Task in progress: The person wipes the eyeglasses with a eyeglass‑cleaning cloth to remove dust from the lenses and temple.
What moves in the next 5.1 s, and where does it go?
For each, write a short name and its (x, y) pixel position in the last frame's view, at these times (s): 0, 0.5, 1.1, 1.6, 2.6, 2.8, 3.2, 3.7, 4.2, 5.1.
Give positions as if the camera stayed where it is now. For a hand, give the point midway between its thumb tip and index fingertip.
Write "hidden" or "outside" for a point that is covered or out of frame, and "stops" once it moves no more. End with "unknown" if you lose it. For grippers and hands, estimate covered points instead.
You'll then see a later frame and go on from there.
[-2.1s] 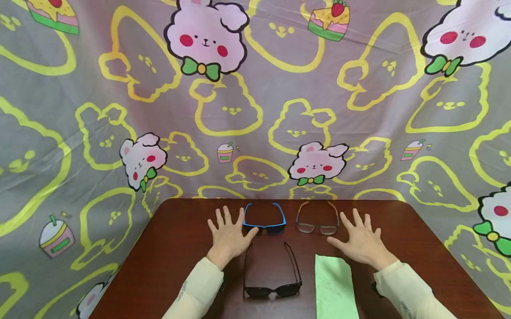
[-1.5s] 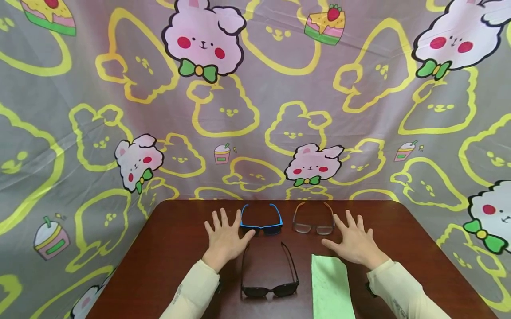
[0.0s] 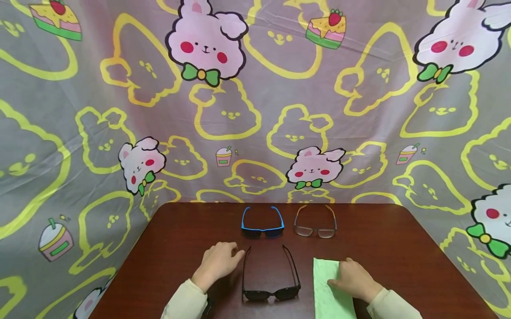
black sunglasses: (271, 293) (271, 293) (271, 293) (271, 293) (275, 294) (278, 293) (282, 282) (281, 262) (277, 243) (281, 239)
light green cleaning cloth: (331, 292) (330, 292) (329, 288) (327, 280) (332, 264) (331, 263) (331, 263) (330, 261) (330, 261) (334, 261)
left hand: (241, 252) (240, 256) (244, 265) (244, 287) (250, 296) (253, 291) (256, 282) (255, 269) (250, 254) (254, 249)
right hand: (336, 283) (331, 282) (323, 272) (325, 258) (334, 245) (334, 244) (334, 243) (335, 241) (335, 239) (329, 234)

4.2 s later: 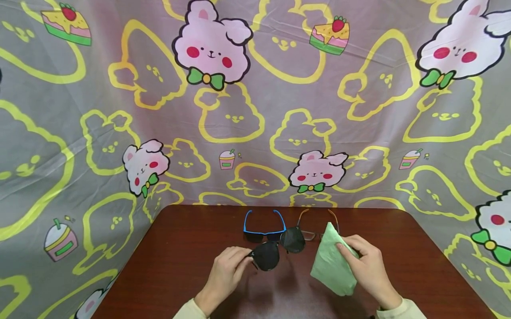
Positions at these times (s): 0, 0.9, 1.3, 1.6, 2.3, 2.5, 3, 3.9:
black sunglasses: (279, 245) (284, 241) (288, 243) (288, 245) (289, 244) (290, 246) (294, 249) (300, 254)
light green cleaning cloth: (332, 264) (336, 264) (329, 267) (328, 269) (324, 272) (325, 277) (325, 276) (334, 282)
left hand: (253, 256) (256, 251) (260, 252) (260, 254) (260, 252) (263, 253) (269, 256) (272, 259)
right hand: (337, 243) (332, 237) (321, 239) (319, 245) (314, 254) (312, 255) (310, 255) (320, 246)

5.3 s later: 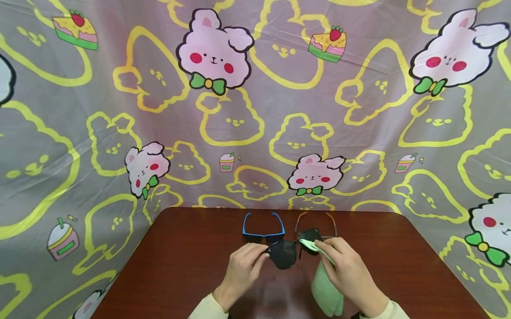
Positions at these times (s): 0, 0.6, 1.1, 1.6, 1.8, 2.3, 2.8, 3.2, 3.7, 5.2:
light green cleaning cloth: (325, 284) (315, 254) (311, 261) (295, 246) (293, 246) (290, 246) (284, 250) (282, 254) (282, 258) (314, 292)
right hand: (317, 249) (309, 249) (304, 251) (297, 253) (296, 253) (292, 254) (289, 258) (286, 262) (286, 265) (299, 259)

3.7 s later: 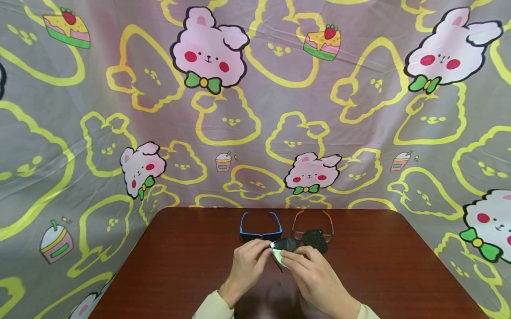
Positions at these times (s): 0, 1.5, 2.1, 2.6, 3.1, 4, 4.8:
black sunglasses: (299, 243) (295, 244) (294, 244) (292, 248) (297, 253) (297, 254) (292, 254)
light green cleaning cloth: (279, 257) (311, 290) (321, 280) (334, 268) (326, 273) (323, 270) (323, 251)
right hand: (283, 264) (296, 258) (317, 244) (336, 238) (327, 239) (325, 241) (323, 244)

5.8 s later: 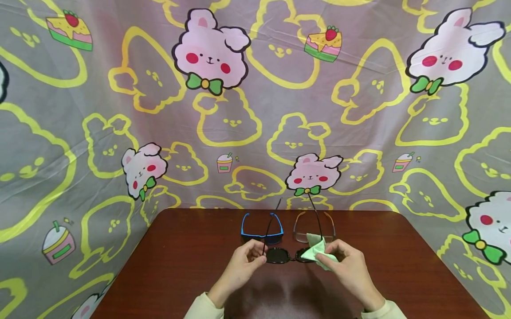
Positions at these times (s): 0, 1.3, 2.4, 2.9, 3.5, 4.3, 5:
black sunglasses: (292, 258) (295, 260) (296, 261) (297, 262) (296, 269) (296, 267) (289, 264)
light green cleaning cloth: (317, 251) (323, 259) (322, 260) (325, 259) (323, 256) (325, 254) (325, 251)
left hand: (267, 254) (271, 256) (273, 261) (275, 262) (275, 265) (276, 267) (271, 267)
right hand: (321, 255) (324, 254) (325, 254) (328, 250) (332, 248) (335, 246) (337, 242)

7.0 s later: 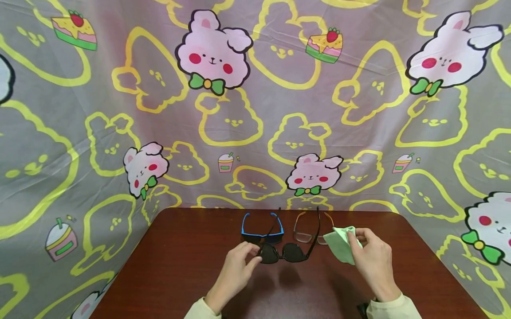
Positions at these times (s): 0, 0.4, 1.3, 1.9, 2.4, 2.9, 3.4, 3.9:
black sunglasses: (281, 255) (281, 255) (286, 252) (289, 252) (289, 250) stops
light green cleaning cloth: (342, 245) (334, 247) (328, 271) (317, 268) (307, 251) (303, 248) stops
left hand: (261, 257) (259, 256) (263, 252) (267, 253) stops
right hand: (352, 233) (345, 237) (325, 250) (312, 251) (307, 255) stops

